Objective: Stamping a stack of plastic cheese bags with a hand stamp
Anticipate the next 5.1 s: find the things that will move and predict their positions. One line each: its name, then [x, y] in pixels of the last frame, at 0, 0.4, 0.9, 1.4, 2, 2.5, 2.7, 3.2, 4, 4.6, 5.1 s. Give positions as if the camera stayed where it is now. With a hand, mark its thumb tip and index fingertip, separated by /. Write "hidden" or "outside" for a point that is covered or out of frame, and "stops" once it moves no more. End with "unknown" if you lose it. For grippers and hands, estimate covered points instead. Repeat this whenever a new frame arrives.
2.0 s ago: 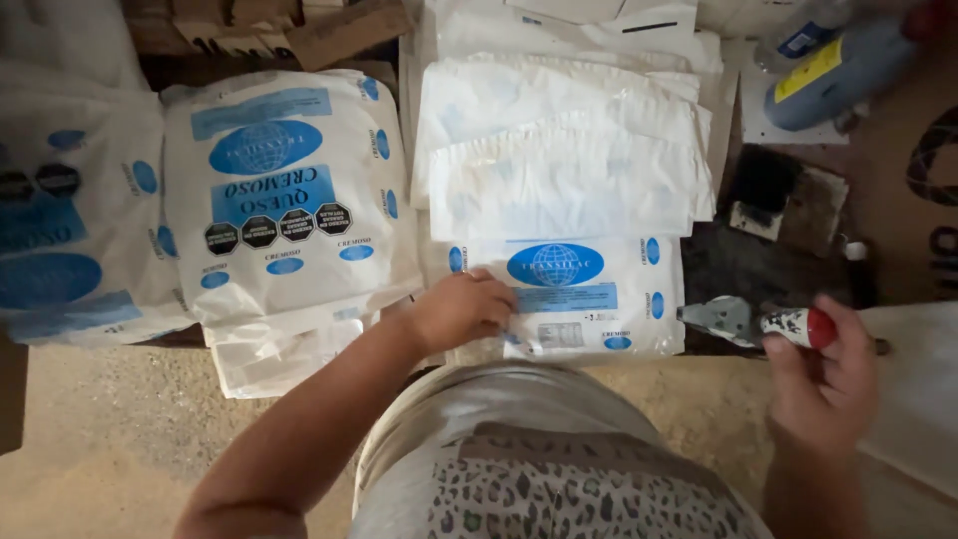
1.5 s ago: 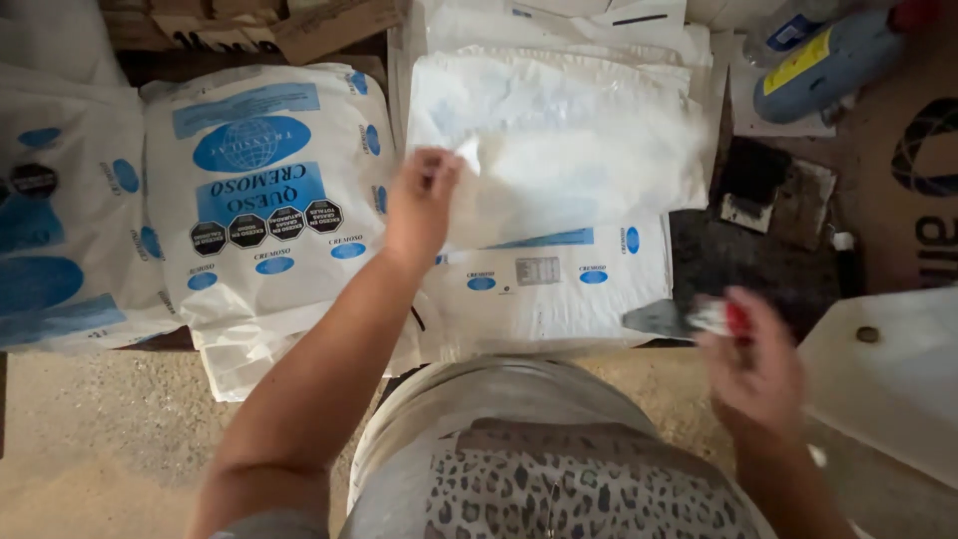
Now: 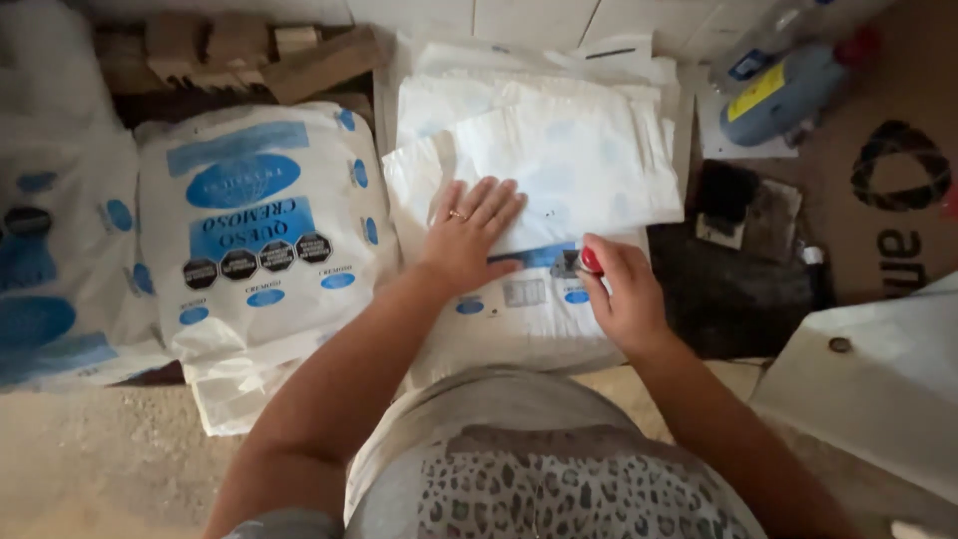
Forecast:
hand stamp with red knob: [576, 264] [588, 259] [790, 206] [760, 195] [623, 268] [645, 237] [649, 263] [582, 261] [757, 192] [603, 263] [648, 254]
white and blue plastic cheese bag: [531, 307] [531, 307] [531, 307] [533, 312] [543, 214] [541, 211] [541, 211] hidden hidden hidden hidden
white and blue plastic cheese bag: hidden hidden hidden hidden [537, 309] [533, 294] [533, 287] [524, 223] hidden hidden hidden
white and blue plastic cheese bag: hidden hidden hidden hidden hidden hidden hidden [535, 314] [525, 242] [535, 212] [535, 212]
left hand: [521, 270]/[523, 196] [520, 268]/[523, 201] [472, 335]/[491, 310] [473, 320]/[470, 322] [467, 259]/[447, 202] [486, 320]/[484, 304] [484, 299]/[491, 293] [504, 323]/[518, 305] [468, 270]/[461, 269] [471, 339]/[485, 290] [478, 301]/[474, 291]
right hand: [581, 272]/[588, 238] [593, 265]/[603, 226] [806, 212]/[843, 178] [774, 200]/[791, 164] [629, 277]/[650, 238] [659, 243]/[690, 199] [666, 275]/[701, 230] [586, 261]/[597, 221] [772, 197]/[793, 161] [612, 274]/[620, 234] [664, 268]/[699, 222]

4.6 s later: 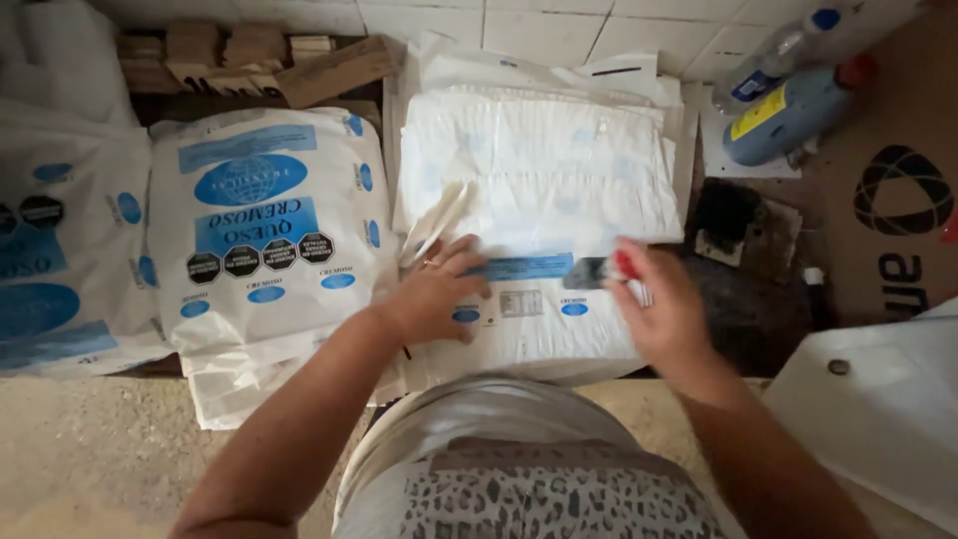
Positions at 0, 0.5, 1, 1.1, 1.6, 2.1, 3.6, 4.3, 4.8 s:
hand stamp with red knob: [602, 271] [646, 262] [633, 290] [632, 291] [646, 296] [599, 292] [747, 200] [610, 255] [565, 300]
white and blue plastic cheese bag: [531, 311] [529, 301] [528, 299] [526, 298] [528, 290] [521, 225] hidden hidden hidden
white and blue plastic cheese bag: hidden hidden hidden hidden hidden hidden [534, 303] [532, 306] [533, 226]
left hand: [468, 342]/[484, 294] [476, 305]/[473, 295] [472, 287]/[470, 287] [470, 291]/[469, 290] [468, 289]/[467, 281] [447, 235]/[446, 236] [489, 308]/[494, 226] [475, 321]/[475, 308] [451, 243]/[442, 223]
right hand: [610, 282]/[619, 242] [661, 277]/[697, 233] [645, 302]/[675, 265] [646, 305]/[675, 267] [668, 308]/[701, 271] [606, 302]/[624, 268] [753, 205]/[786, 173] [623, 256]/[645, 220] [568, 309]/[572, 283]

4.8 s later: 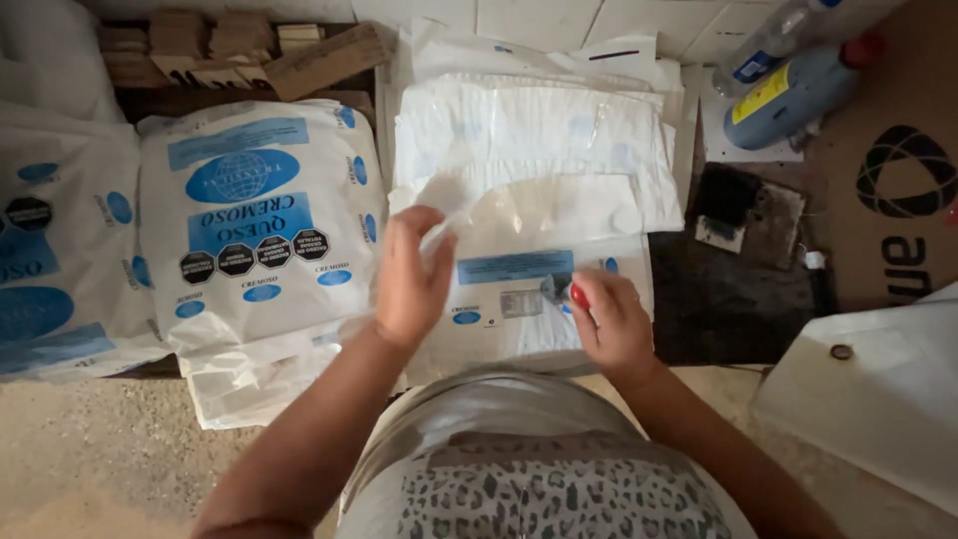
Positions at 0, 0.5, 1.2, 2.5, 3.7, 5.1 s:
hand stamp with red knob: [566, 292] [780, 202] [751, 204] [772, 209] [578, 276] [783, 198]
white and blue plastic cheese bag: [521, 311] [531, 304] [533, 249] hidden hidden hidden
white and blue plastic cheese bag: hidden hidden [531, 317] [532, 221] hidden hidden
white and blue plastic cheese bag: hidden hidden hidden [532, 310] [530, 303] [527, 225]
left hand: [449, 237]/[439, 217] [445, 350]/[464, 320] [447, 273]/[443, 276] [450, 246]/[445, 254] [465, 324]/[465, 309] [460, 335]/[457, 332]
right hand: [569, 301]/[572, 274] [794, 210]/[824, 174] [763, 211]/[786, 176] [785, 216]/[812, 179] [584, 284]/[587, 253] [797, 206]/[826, 168]

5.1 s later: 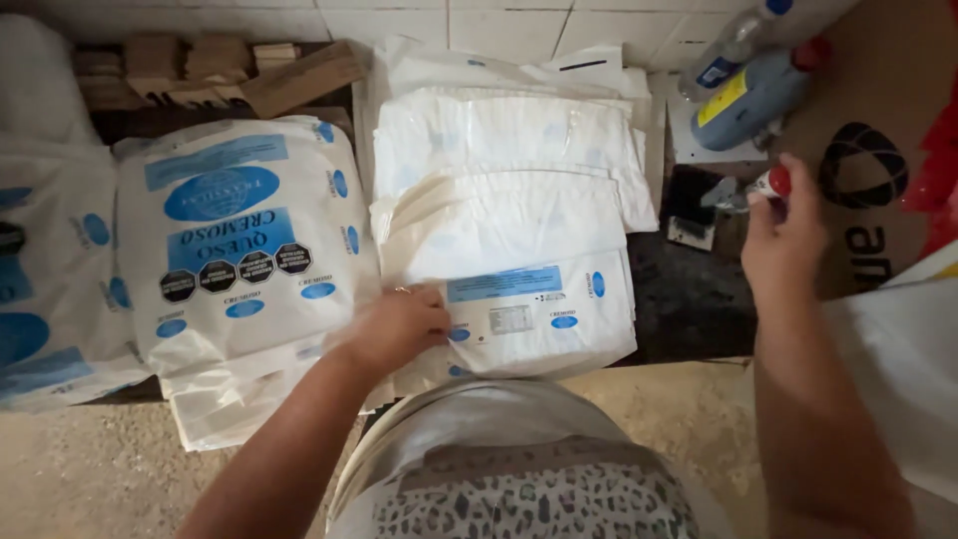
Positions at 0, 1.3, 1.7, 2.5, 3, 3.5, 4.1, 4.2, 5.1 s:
hand stamp with red knob: [745, 190] [545, 306] [717, 209] [715, 190] [557, 320] [669, 248] [713, 196] [710, 200] [562, 281]
white and blue plastic cheese bag: [516, 314] [498, 206] [498, 206] hidden hidden hidden hidden hidden hidden
white and blue plastic cheese bag: hidden [505, 300] [506, 299] [499, 204] [499, 204] [499, 204] [499, 204] [499, 204] hidden
white and blue plastic cheese bag: hidden hidden hidden [510, 311] [510, 311] [513, 307] [514, 308] [514, 306] [498, 200]
left hand: [445, 339]/[442, 336] [433, 370]/[449, 340] [444, 329]/[444, 329] [449, 350]/[463, 321] [430, 383]/[449, 343] [437, 369]/[442, 353] [448, 353]/[448, 358] [443, 330]/[439, 338] [470, 335]/[481, 307]
right hand: [759, 197]/[782, 159] [551, 316]/[552, 284] [734, 219]/[766, 175] [727, 192]/[749, 157] [565, 332]/[566, 301] [691, 251]/[713, 213] [727, 204]/[748, 167] [721, 207]/[744, 174] [563, 289]/[570, 257]

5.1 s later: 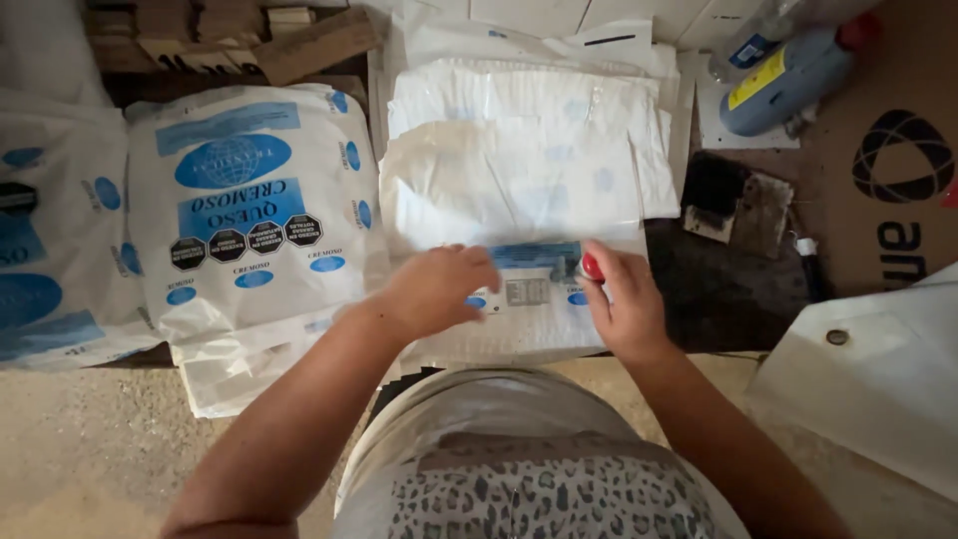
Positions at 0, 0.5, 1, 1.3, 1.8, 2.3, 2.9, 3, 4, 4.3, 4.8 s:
hand stamp with red knob: [576, 268] [627, 275] [610, 246] [766, 184] [750, 181] [667, 236] [646, 249] [670, 261] [736, 204] [759, 189] [739, 182]
white and blue plastic cheese bag: [527, 296] [526, 247] [519, 204] [519, 204] hidden hidden hidden hidden hidden hidden hidden
white and blue plastic cheese bag: hidden [526, 306] [526, 306] [528, 294] [529, 198] [521, 200] [521, 200] [521, 200] hidden hidden hidden
white and blue plastic cheese bag: hidden hidden hidden hidden [524, 298] [524, 298] [524, 299] [524, 297] [520, 198] [520, 198] hidden
white and blue plastic cheese bag: hidden hidden hidden hidden hidden hidden hidden hidden [525, 300] [524, 297] [529, 201]
left hand: [479, 319]/[492, 291] [463, 244]/[467, 243] [476, 333]/[485, 312] [458, 304]/[455, 305] [451, 243]/[435, 200] [434, 343]/[460, 303] [463, 311]/[465, 303] [462, 302]/[462, 296] [444, 345]/[441, 337] [452, 317]/[452, 319] [460, 266]/[438, 202]
right hand: [578, 276]/[587, 243] [634, 293]/[657, 245] [622, 240]/[638, 200] [780, 191]/[817, 151] [767, 186]/[791, 151] [689, 240]/[712, 200] [661, 257]/[692, 209] [693, 272]/[729, 225] [750, 214]/[791, 174] [773, 196]/[797, 158] [750, 188]/[772, 153]

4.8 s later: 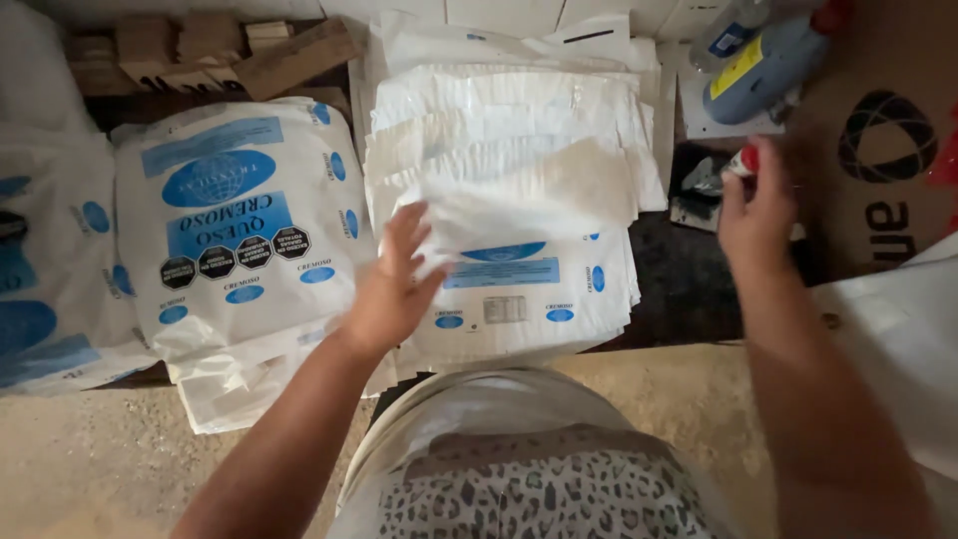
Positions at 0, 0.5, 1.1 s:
hand stamp with red knob: [720, 171] [558, 286] [664, 249]
left hand: [446, 270]/[420, 208] [448, 341]/[462, 283] [448, 325]/[445, 317]
right hand: [731, 175]/[751, 140] [567, 297]/[568, 260] [687, 255]/[710, 217]

